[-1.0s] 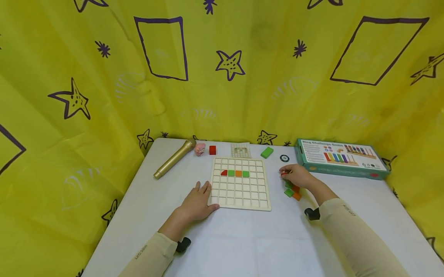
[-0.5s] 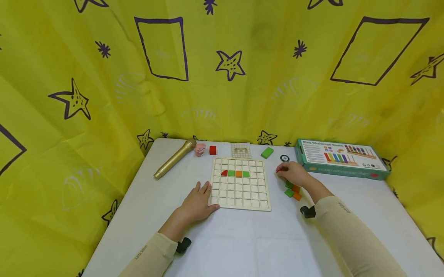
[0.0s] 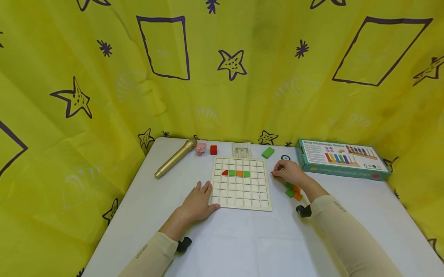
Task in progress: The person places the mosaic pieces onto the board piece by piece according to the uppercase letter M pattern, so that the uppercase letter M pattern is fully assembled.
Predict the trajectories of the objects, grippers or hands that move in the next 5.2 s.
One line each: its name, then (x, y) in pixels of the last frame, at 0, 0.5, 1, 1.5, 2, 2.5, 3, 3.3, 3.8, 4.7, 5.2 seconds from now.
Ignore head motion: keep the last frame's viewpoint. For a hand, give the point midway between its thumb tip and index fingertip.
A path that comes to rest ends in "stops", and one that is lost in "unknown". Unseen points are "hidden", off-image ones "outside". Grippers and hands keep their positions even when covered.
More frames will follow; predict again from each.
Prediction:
red quarter-circle mosaic piece: (273, 174) (265, 174) (259, 174) (254, 174) stops
right hand: (277, 173) (268, 171) (262, 172) (257, 172) (257, 173) (257, 173) (256, 175) (256, 175) (263, 174) (279, 184) (286, 191)

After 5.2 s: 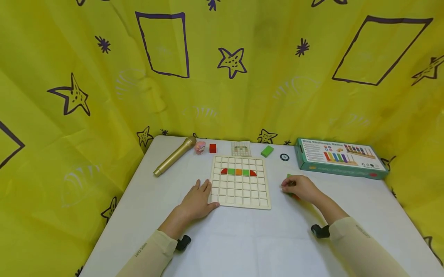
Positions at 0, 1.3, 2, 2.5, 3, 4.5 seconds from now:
green square mosaic piece: hidden (286, 191) (282, 189) (272, 181) (258, 177) (229, 176)
right hand: (285, 189) (290, 193) (285, 190) (275, 181) (261, 177) (233, 175)

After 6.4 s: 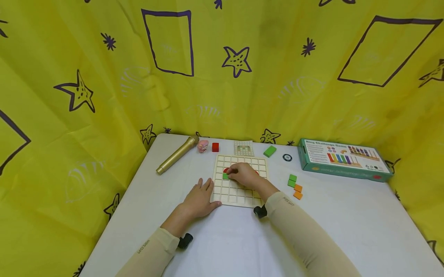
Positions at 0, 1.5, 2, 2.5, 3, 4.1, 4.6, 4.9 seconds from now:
right hand: (230, 176) (262, 179) (273, 180) (282, 181) (290, 183) (293, 184) (290, 184) (286, 180)

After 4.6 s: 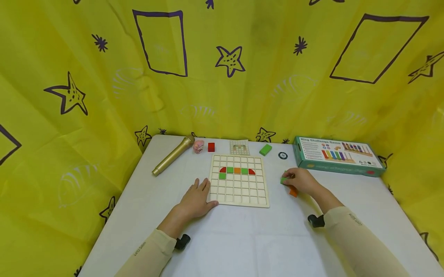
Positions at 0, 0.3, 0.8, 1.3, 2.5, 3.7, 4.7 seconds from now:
green square mosaic piece: (284, 180) (279, 177) (267, 173) (256, 172) (240, 175) (236, 177) (237, 177)
right hand: (286, 182) (282, 178) (269, 173) (259, 172) (243, 173) (240, 176) (248, 171)

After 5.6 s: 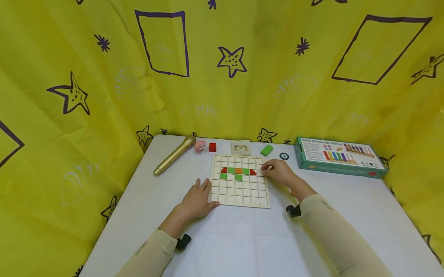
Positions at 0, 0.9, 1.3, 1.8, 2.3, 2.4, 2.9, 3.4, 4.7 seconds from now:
green square mosaic piece: hidden hidden (290, 173) (289, 174) (288, 174) (288, 174) (276, 174) (266, 174) (254, 176)
right hand: (265, 172) (281, 173) (287, 175) (291, 175) (291, 175) (290, 175) (277, 174) (270, 173) (258, 175)

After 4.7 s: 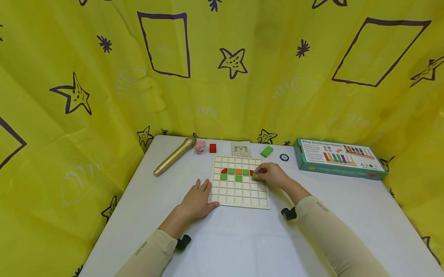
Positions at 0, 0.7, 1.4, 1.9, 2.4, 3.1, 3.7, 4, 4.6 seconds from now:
right hand: (258, 176) (256, 178) (256, 179) (257, 178) (265, 177) (279, 179) (288, 182) (291, 184) (296, 187)

